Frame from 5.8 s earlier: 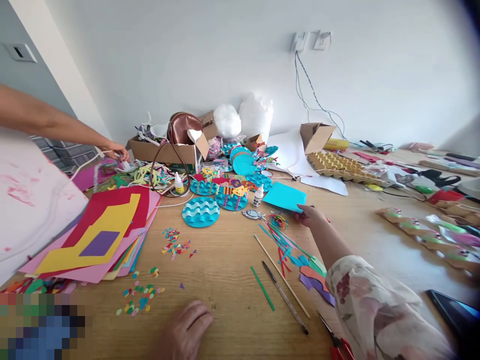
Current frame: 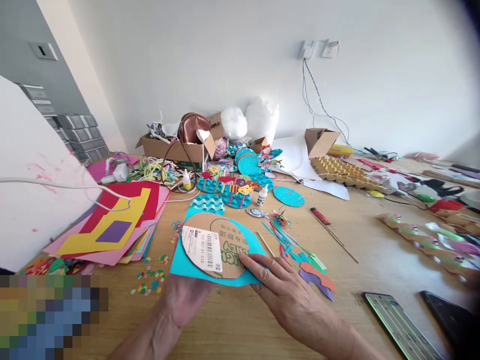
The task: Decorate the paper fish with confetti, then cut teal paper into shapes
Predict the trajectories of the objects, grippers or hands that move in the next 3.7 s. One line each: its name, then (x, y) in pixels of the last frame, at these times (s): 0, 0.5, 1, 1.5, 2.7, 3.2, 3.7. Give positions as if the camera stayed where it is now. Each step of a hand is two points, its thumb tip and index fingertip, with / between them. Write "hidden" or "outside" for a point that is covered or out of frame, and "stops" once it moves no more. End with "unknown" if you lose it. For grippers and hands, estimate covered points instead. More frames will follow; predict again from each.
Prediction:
teal paper sheet with cardboard oval: (219, 250) (219, 268) (207, 260) (210, 274) (173, 279) (192, 289) (216, 300)
clear ballpoint pen: (284, 283) (284, 283) (284, 283) (284, 283) (279, 271) (287, 260) (291, 270)
left hand: (187, 235)/(212, 225) (193, 265)/(207, 256) (180, 267)/(187, 254) (188, 291)/(191, 272) (162, 298)/(149, 268) unknown
right hand: (259, 286)/(238, 273) (259, 295)/(246, 296) (258, 299)/(248, 289) (238, 285)/(238, 296) (293, 289)/(292, 297) (297, 271)/(299, 283) (292, 249)/(293, 253)

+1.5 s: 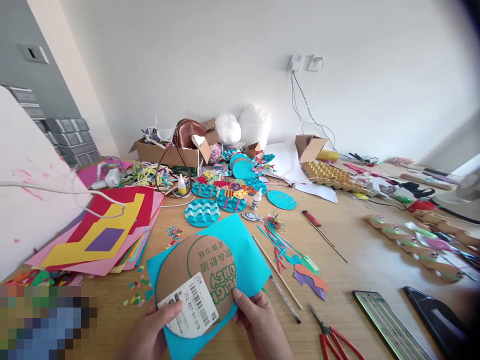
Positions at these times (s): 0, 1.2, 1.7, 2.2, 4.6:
teal paper sheet with cardboard oval: (206, 280) (168, 288) (188, 296) (213, 307) hidden
clear ballpoint pen: (284, 298) (275, 275) (282, 263) (286, 273) (286, 273)
left hand: (185, 299)/(187, 279) (157, 308)/(143, 277) unknown
right hand: (234, 290)/(235, 301) (289, 292)/(288, 301) (292, 274)/(294, 286) (286, 252)/(287, 256) (265, 209)/(267, 211)

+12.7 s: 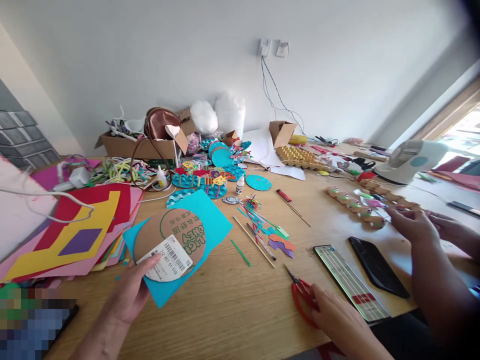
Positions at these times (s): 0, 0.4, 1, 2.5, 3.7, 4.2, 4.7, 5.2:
teal paper sheet with cardboard oval: (176, 245) (178, 235) (169, 217) (164, 220) (168, 227) (169, 231) (167, 234) (171, 236)
red-handled scissors: (301, 291) (287, 291) (223, 262) (208, 255) (209, 260) (212, 261) stops
left hand: (165, 253)/(158, 233) (162, 248)/(157, 230) (164, 239)/(153, 224) (165, 244)/(154, 228) (171, 252)/(159, 236) (171, 257)/(161, 241) (167, 258)/(160, 243) (168, 261)/(161, 249)
right hand: (317, 307)/(311, 305) (281, 314)/(283, 308) (217, 257)/(220, 271) (205, 247)/(208, 267) (205, 250)/(208, 270) (208, 252)/(209, 271) (207, 254)/(209, 273) (208, 255)/(210, 275)

